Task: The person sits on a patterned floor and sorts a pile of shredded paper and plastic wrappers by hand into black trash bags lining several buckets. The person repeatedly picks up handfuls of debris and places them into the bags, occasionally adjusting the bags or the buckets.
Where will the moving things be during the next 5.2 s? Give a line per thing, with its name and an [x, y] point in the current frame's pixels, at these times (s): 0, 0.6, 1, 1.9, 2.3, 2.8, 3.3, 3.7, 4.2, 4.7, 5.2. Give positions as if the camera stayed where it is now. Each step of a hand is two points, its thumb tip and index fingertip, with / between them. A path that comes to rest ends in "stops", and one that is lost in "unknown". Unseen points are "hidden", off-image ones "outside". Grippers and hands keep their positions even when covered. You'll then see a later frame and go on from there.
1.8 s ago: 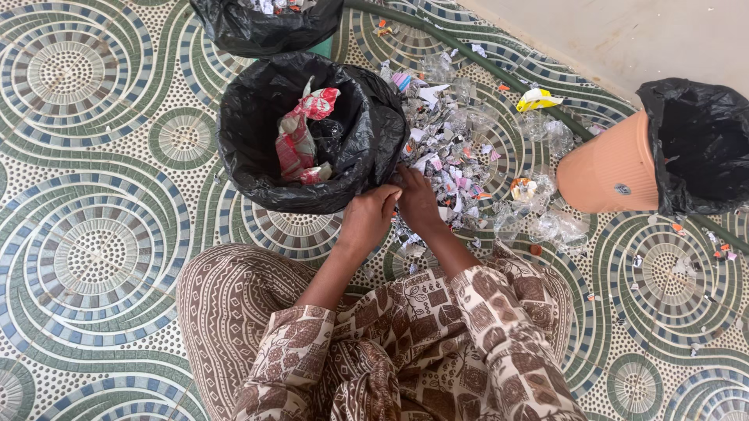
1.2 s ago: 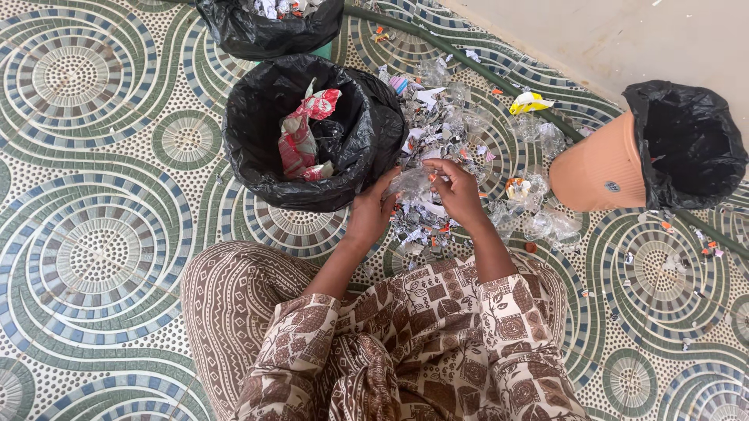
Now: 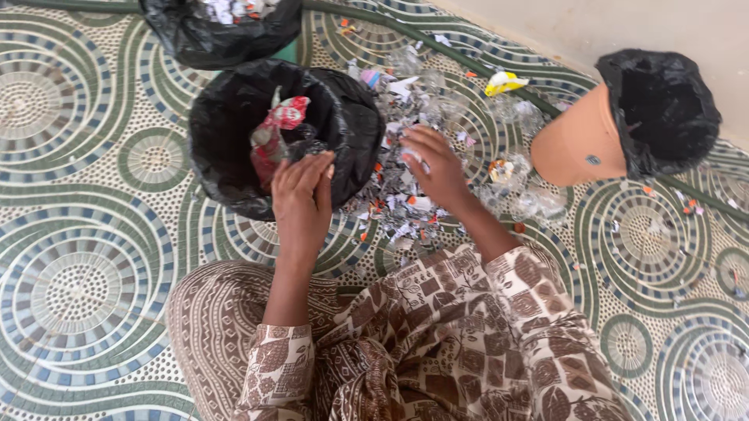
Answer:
crumpled clear plastic piece: [516, 173] [520, 169] [427, 194] [265, 159] stops
crumpled clear plastic piece: [491, 198] [491, 198] [491, 198] [491, 198] [491, 198] [494, 201] [496, 204] [410, 199] [304, 150] [305, 158] [305, 158]
large clear plastic wrapper: [541, 205] [541, 205] [541, 205] [541, 205] [541, 205] [541, 205] [541, 205] [541, 205] [541, 205] [541, 205] [558, 216]
left hand: [329, 172]/[330, 158] [420, 243]/[433, 238] [421, 213]/[425, 187] [296, 161]/[296, 142] [372, 190]/[381, 177] [416, 229]/[423, 223] [411, 219]/[414, 211] [404, 211]/[402, 183] [281, 183]/[278, 150] [283, 173]/[267, 147] [396, 213]/[408, 197]
right hand: [409, 159]/[407, 143] [504, 190]/[512, 166] [435, 192]/[434, 180] [306, 150]/[301, 137] [487, 174]/[490, 169] [470, 202]/[498, 182] [490, 191]/[497, 185] [419, 194]/[419, 181] [305, 168]/[302, 137] [288, 169]/[284, 151] [517, 186]/[549, 172]

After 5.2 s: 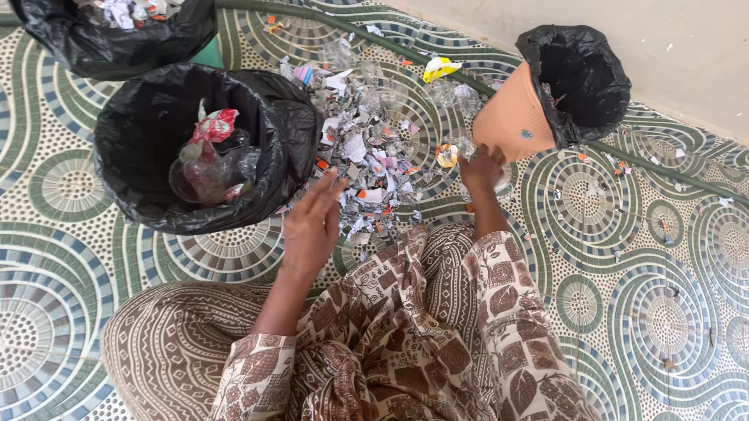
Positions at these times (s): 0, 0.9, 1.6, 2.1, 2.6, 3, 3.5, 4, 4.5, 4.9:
large clear plastic wrapper: [499, 182] [367, 168] [191, 152] stops
small clear plastic scrap: hidden hidden hidden hidden [368, 239] [359, 240] [286, 156] [182, 157] [215, 175] [215, 175]
left hand: [333, 200]/[343, 181] [344, 203]/[343, 177] [187, 199]/[179, 162] [182, 194]/[162, 158] [340, 216]/[343, 197] [361, 253]/[347, 229] [275, 181]/[265, 155] [199, 181]/[183, 156] [255, 187]/[254, 167] [347, 230]/[354, 220]
right hand: [458, 159]/[485, 142] [389, 169]/[386, 155] [208, 188]/[194, 161] [190, 178]/[179, 167] [379, 226]/[385, 214] [362, 235]/[362, 229] [304, 166]/[303, 153] [208, 156]/[194, 149] [326, 145]/[327, 123] [404, 187]/[433, 156]

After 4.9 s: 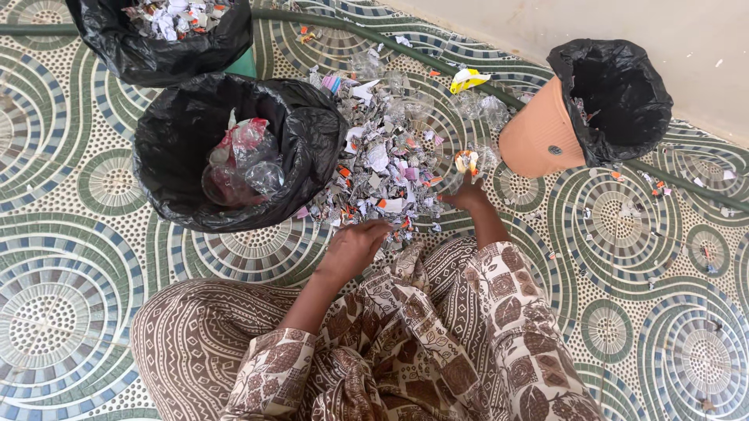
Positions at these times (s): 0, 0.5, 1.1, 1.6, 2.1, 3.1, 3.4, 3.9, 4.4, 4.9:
crinkled clear plastic wrapper: [452, 182] [419, 169] [247, 151] [255, 148] [266, 165] [266, 165] [266, 165] hidden hidden hidden
orange and white wrapper: [467, 161] [467, 161] [467, 161] [467, 161] [463, 156] [434, 160] [334, 170] [221, 150] [218, 166] [219, 158]
left hand: [382, 235]/[389, 226] [375, 214]/[372, 185] [240, 186]/[237, 158] [255, 183]/[238, 157] [381, 225]/[388, 217] [374, 216]/[375, 194] [329, 195]/[319, 167] [208, 188]/[195, 160] [224, 186]/[215, 163] [297, 197]/[299, 180]
right hand: [440, 197]/[473, 168] [425, 173]/[425, 164] [262, 181]/[245, 161] [255, 182]/[243, 154] [450, 161]/[462, 139] [442, 156]/[443, 146] [340, 181]/[333, 162] [223, 168]/[204, 150] [231, 174]/[219, 159] [427, 160]/[434, 148]

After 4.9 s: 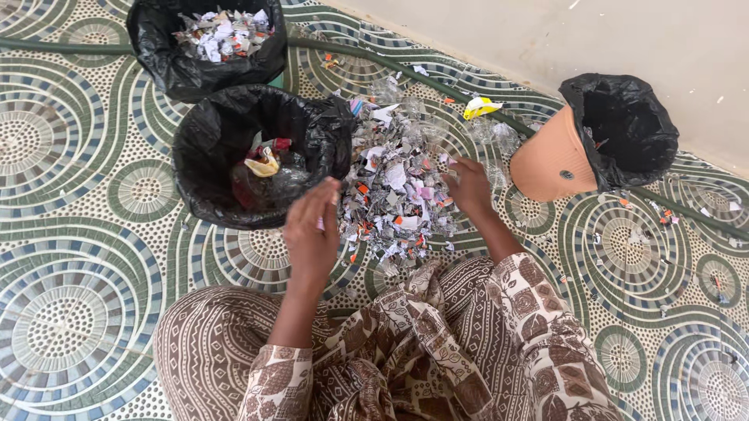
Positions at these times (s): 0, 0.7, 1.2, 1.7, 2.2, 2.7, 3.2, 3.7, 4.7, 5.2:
crumpled clear plastic piece: [496, 175] [473, 178] [350, 184] [264, 177] [278, 176] stops
yellow and white wrapper: [480, 108] [480, 108] [480, 108] [480, 108] [480, 108] [480, 108] [480, 108] [478, 115] [430, 182] [362, 199]
clear plastic film: [503, 137] [503, 137] [503, 137] [503, 137] [503, 137] [503, 137] hidden hidden [466, 245] [463, 238]
left hand: [330, 202]/[334, 186] [390, 247]/[396, 240] [337, 206]/[343, 184] [245, 189]/[234, 170] [302, 195]/[302, 180] [368, 224]/[373, 214] [365, 225]/[369, 216] [365, 226]/[370, 218] [362, 224]/[358, 207] [324, 214]/[329, 202]
right hand: [444, 177]/[451, 166] [465, 190]/[463, 184] [354, 209]/[357, 201] [253, 168]/[244, 161] [352, 154]/[349, 146] [481, 165]/[506, 147] [466, 127]/[497, 104] [468, 126]/[493, 112] [442, 189]/[445, 185] [354, 206]/[353, 197]

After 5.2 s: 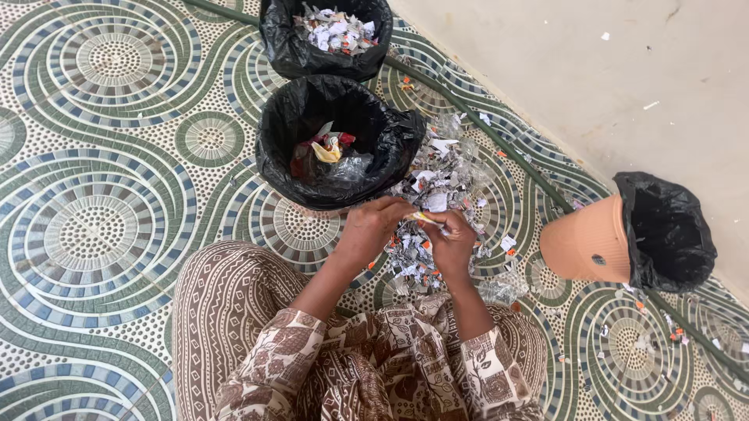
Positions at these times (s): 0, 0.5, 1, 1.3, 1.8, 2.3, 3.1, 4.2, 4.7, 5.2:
yellow and white wrapper: [423, 218] [352, 159] [326, 168] stops
clear plastic film: [503, 288] [503, 288] [503, 288] [503, 288] [512, 275] [443, 228] [316, 176] [324, 177] hidden hidden
clear plastic scrap: hidden hidden hidden hidden hidden hidden hidden [485, 282] [399, 195] [333, 159]
left hand: [400, 215]/[410, 206] [341, 166]/[336, 144] [380, 187]/[385, 177] [441, 270]/[454, 274] [435, 285]/[446, 287] [428, 240]/[439, 217] [325, 194]/[318, 166] [428, 254]/[435, 253] [378, 202]/[382, 175] [324, 183]/[331, 168]
right hand: [420, 219]/[424, 211] [356, 158]/[344, 143] [442, 196]/[441, 183] [508, 262]/[535, 256] [513, 272]/[527, 267] [435, 241]/[441, 215] [332, 168]/[320, 152] [476, 281]/[495, 268] [413, 205]/[407, 193] [348, 166]/[333, 161]

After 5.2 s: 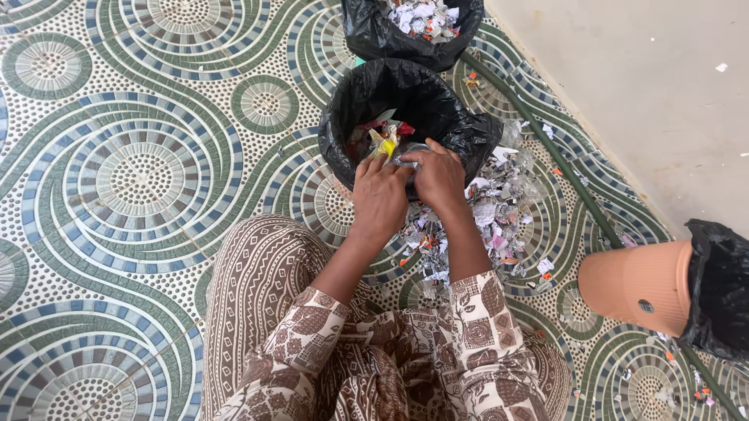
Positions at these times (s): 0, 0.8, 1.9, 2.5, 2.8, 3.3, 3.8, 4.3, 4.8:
crumpled clear plastic piece: hidden hidden [555, 237] [428, 154] [392, 143] [388, 137] [388, 137] [388, 137] hidden
small clear plastic wrapper: hidden hidden hidden hidden hidden hidden [524, 231] [501, 225] [428, 175]
left hand: [398, 182]/[408, 167] [475, 275]/[477, 277] [479, 245]/[484, 240] [422, 191]/[434, 171] [405, 182]/[400, 145] [457, 207]/[471, 194] [466, 246]/[479, 237] [488, 246]/[498, 214] [407, 185]/[422, 171]
right hand: [419, 167]/[404, 158] [514, 254]/[512, 244] [553, 230]/[566, 219] [450, 181]/[444, 157] [420, 175]/[411, 147] [528, 209]/[534, 200] [518, 226]/[520, 221] [504, 232]/[510, 224] [455, 181]/[445, 178]

